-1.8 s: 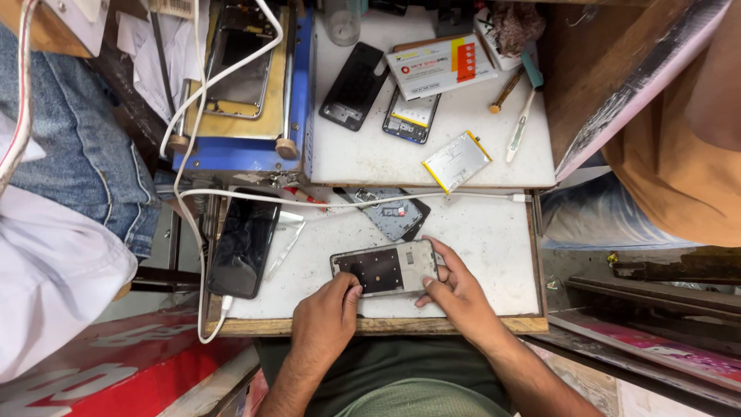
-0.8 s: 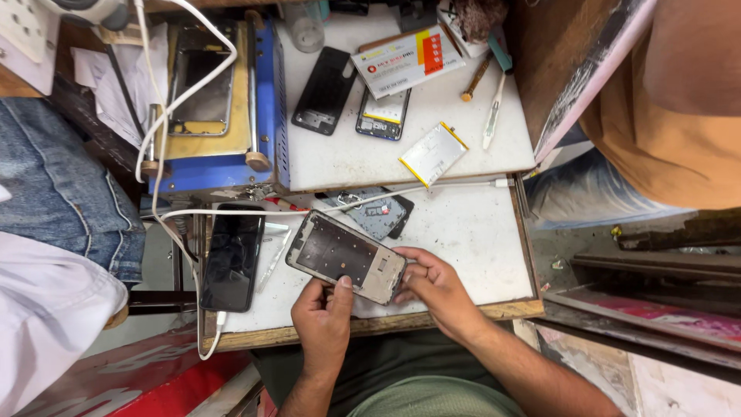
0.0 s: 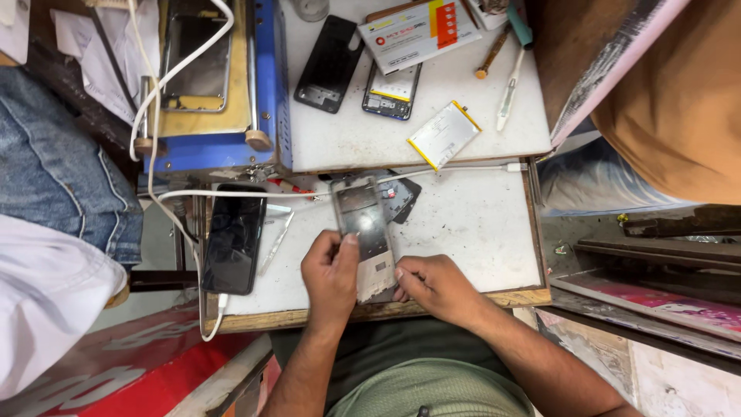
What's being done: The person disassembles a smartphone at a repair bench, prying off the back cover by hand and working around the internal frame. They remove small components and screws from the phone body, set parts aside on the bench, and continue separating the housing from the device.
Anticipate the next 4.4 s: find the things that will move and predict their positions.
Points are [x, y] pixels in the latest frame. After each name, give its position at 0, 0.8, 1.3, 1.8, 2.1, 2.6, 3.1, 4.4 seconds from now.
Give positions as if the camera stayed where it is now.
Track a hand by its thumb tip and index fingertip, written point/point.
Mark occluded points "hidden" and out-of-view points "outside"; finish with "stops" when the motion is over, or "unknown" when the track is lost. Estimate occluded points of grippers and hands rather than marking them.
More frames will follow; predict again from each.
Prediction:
left hand: [351, 238]/[352, 253] [348, 231]/[348, 248] [346, 235]/[345, 251] [344, 234]/[343, 251] [345, 235]/[343, 251] [340, 236]/[340, 253] [341, 238]/[341, 254] [342, 250]/[338, 251]
right hand: [397, 274]/[398, 284] [394, 262]/[387, 265] [391, 262]/[386, 270] [388, 262]/[381, 266] [385, 265]/[382, 268] [384, 265]/[377, 264] [384, 258]/[382, 267] [396, 271]/[381, 249]

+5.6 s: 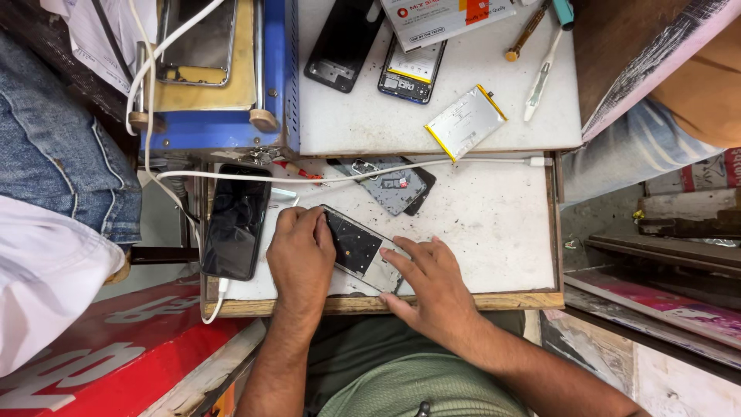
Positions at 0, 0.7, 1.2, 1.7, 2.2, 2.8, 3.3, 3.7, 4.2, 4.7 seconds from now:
phone mid-frame with black and silver plate: [361, 249] [355, 254] [360, 267] [359, 256] [355, 250] [355, 257] [356, 263] [354, 268] [354, 270] [345, 267]
left hand: [322, 218]/[318, 208] [352, 239]/[352, 233] [334, 232]/[330, 229] [322, 220]/[316, 215] [334, 222]/[332, 218] [345, 231]/[344, 230] [342, 233]/[342, 233] [345, 240]/[344, 241] [343, 243]/[345, 243] [355, 247]/[356, 250]
right hand: [386, 300]/[385, 248] [389, 303]/[393, 263] [389, 315]/[394, 277] [387, 305]/[391, 268] [383, 300]/[389, 266] [383, 306]/[389, 273] [383, 311]/[391, 278] [385, 317]/[391, 283] [380, 318]/[387, 283] [379, 315]/[385, 277]

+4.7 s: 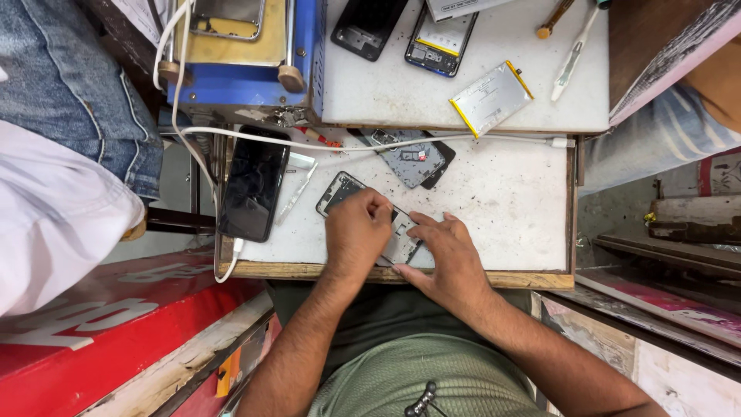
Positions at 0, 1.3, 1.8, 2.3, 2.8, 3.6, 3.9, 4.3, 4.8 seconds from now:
phone mid-frame with black and silver plate: [372, 220] [371, 212] [373, 217] [365, 209] [372, 213] [355, 201] [357, 199] [357, 199] [364, 205]
left hand: [382, 201]/[383, 204] [395, 202]/[393, 206] [379, 193]/[381, 197] [393, 191]/[391, 198] [369, 183]/[369, 186] [355, 178]/[353, 181] [357, 178]/[355, 181] [353, 177]/[352, 181] [361, 184]/[360, 187]
right hand: [401, 270]/[412, 231] [406, 268]/[417, 231] [403, 270]/[416, 228] [399, 264]/[411, 216] [400, 262]/[410, 217] [381, 197]/[376, 180] [384, 193]/[382, 181] [407, 208]/[414, 204] [384, 195]/[392, 189]

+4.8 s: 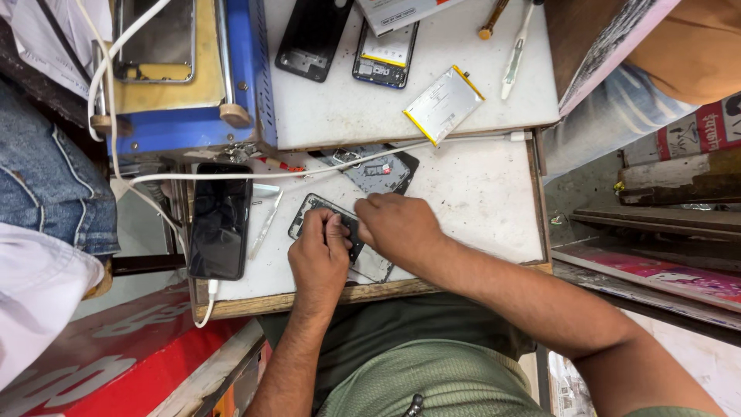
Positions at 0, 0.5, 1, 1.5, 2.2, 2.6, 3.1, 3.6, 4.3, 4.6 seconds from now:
phone mid-frame with black and silver plate: [343, 237] [327, 238] [325, 239] [330, 244] [333, 240] [335, 241] [338, 240] [335, 240] [335, 253] [337, 261]
left hand: [336, 217]/[336, 220] [326, 217]/[325, 219] [322, 219]/[321, 221] [326, 224]/[324, 225] [330, 219]/[327, 221] [331, 219]/[329, 222] [334, 218]/[332, 221] [333, 221]/[331, 223] [334, 232]/[333, 234] [335, 238]/[334, 239]
right hand: [361, 225]/[368, 218] [361, 228]/[367, 225] [382, 240]/[384, 236] [383, 245]/[373, 233] [381, 237]/[366, 223] [375, 236]/[368, 226] [373, 231]/[372, 224] [368, 230]/[365, 221] [363, 241]/[366, 231] [365, 250]/[363, 238]

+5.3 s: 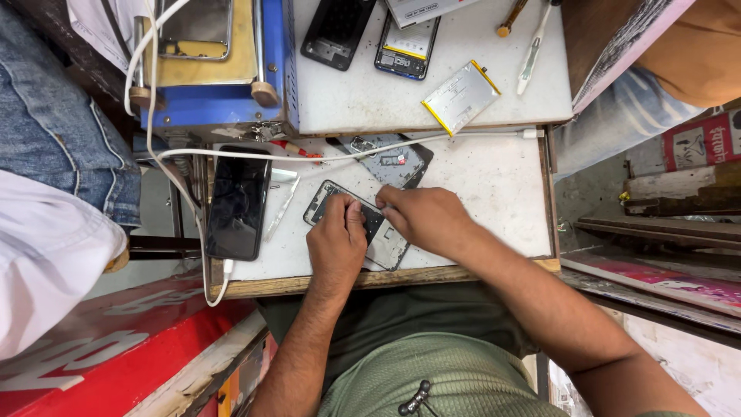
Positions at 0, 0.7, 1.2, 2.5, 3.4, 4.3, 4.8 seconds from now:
phone mid-frame with black and silver plate: [357, 225] [355, 214] [354, 212] [357, 217] [349, 211] [355, 196] [356, 198]
left hand: [357, 203]/[354, 205] [353, 193]/[350, 193] [346, 190]/[349, 194] [340, 195]/[343, 193] [343, 219]/[341, 211] [399, 221]/[390, 206] [397, 213]/[394, 209]
right hand: [387, 213]/[384, 203] [404, 212]/[402, 200] [403, 211]/[395, 201] [417, 219]/[402, 206] [389, 252]/[380, 200] [408, 238]/[412, 228] [422, 212]/[420, 206]

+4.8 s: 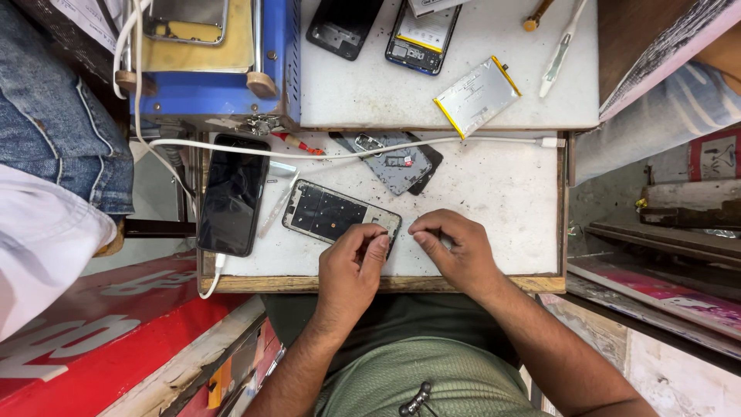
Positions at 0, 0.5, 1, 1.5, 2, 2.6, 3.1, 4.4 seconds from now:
phone mid-frame with black and silver plate: [342, 218] [338, 216] [341, 214] [343, 216] [342, 214] [345, 225] [341, 231] [326, 236]
left hand: [386, 239]/[383, 232] [384, 227]/[382, 213] [391, 223]/[389, 213] [397, 221]/[391, 215] [390, 219]/[384, 217] [391, 226]/[387, 228] [353, 248]/[354, 238] [343, 255]/[340, 244]
right hand: [415, 236]/[413, 229] [423, 228]/[423, 192] [405, 234]/[409, 188] [415, 227]/[416, 190] [418, 225]/[415, 190] [421, 234]/[418, 199] [400, 241]/[400, 219] [369, 283]/[374, 224]

